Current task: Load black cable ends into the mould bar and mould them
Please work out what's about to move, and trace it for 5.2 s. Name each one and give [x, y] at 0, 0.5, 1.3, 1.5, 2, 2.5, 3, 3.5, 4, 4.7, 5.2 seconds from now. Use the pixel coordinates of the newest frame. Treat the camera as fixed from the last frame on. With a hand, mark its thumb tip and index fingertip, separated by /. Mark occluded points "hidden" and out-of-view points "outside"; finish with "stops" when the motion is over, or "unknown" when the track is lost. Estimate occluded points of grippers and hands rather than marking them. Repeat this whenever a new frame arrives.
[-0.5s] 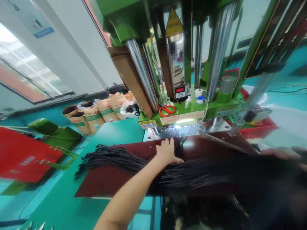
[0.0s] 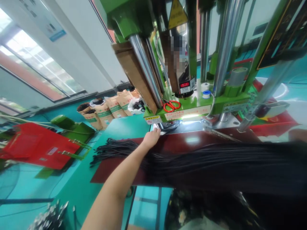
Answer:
large bundle of black cables: [198, 165] [189, 162] [170, 163] [170, 164] [166, 164] [154, 160] [173, 163] [172, 155] [166, 158] stops
metal mould bar: [223, 135] [223, 135] [223, 135] [223, 135] [223, 135] [223, 135] [223, 135] [223, 135] [223, 135] [223, 135] [206, 134]
small bunch of black cables with metal plugs: hidden hidden hidden hidden hidden hidden hidden hidden [232, 174] [227, 189] [203, 167]
left hand: [158, 135]/[160, 132] [176, 170]/[175, 144] [156, 164]/[165, 155] [163, 168]/[171, 154] [216, 173]/[212, 154] [197, 162]/[196, 154] [204, 152]/[199, 150] [200, 142]/[193, 141] [216, 206]/[210, 200] [234, 180]/[233, 194] [211, 153]/[212, 160]

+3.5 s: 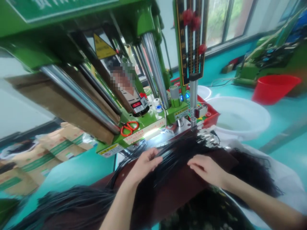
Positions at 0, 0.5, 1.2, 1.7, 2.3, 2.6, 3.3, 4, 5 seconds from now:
large bundle of black cables: [146, 179] [137, 188] stops
metal mould bar: [185, 140] [185, 140] [185, 140] [170, 142] [179, 145] [187, 158] [190, 158] [189, 154] [186, 157]
small bunch of black cables with metal plugs: hidden [191, 178] [193, 194] [171, 182] [171, 184] [185, 180] [184, 179] [182, 182] [183, 182]
left hand: [162, 157]/[156, 158] [189, 221]/[185, 216] [196, 180]/[201, 193] [174, 163]/[177, 170] [175, 164]/[175, 169] [192, 170]/[194, 175] [191, 169]/[193, 173] [185, 163]/[184, 168] [186, 166]/[184, 171]
right hand: [191, 165]/[186, 166] [181, 165]/[179, 174] [185, 179]/[172, 165] [183, 138]/[180, 137] [189, 151]/[191, 154] [191, 156]/[188, 163] [193, 158]/[186, 157] [193, 158]/[189, 153] [191, 160]/[186, 155]

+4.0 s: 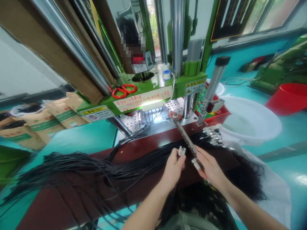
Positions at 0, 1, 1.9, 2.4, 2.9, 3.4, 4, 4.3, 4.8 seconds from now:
metal mould bar: [191, 147] [188, 149] stops
left hand: [187, 155]/[184, 158] [187, 158]/[183, 162] [183, 153]/[180, 157] [175, 147]/[176, 154] [178, 150]/[175, 155] [166, 144]/[170, 146] [173, 147]/[173, 154] [173, 147]/[173, 154] [162, 141]/[164, 149]
right hand: [196, 152]/[191, 145] [193, 153]/[188, 147] [193, 154]/[188, 147] [193, 155]/[187, 149] stops

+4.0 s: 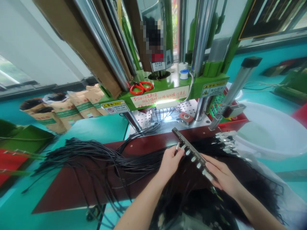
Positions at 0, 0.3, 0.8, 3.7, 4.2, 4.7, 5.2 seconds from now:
metal mould bar: [194, 153] [193, 154] [195, 153] [190, 143] stops
small bunch of black cables with metal plugs: [185, 178] [185, 177] [185, 176] [181, 154] [181, 154] [181, 154] hidden
small bunch of black cables: [138, 134] [138, 134] [138, 134] [139, 135] [139, 134] [138, 134] [155, 135]
left hand: [184, 149]/[183, 156] [183, 149]/[182, 156] [173, 141]/[174, 149] [162, 127]/[160, 127] [160, 128]/[159, 128] [160, 123]/[161, 126] [162, 125]/[176, 125]

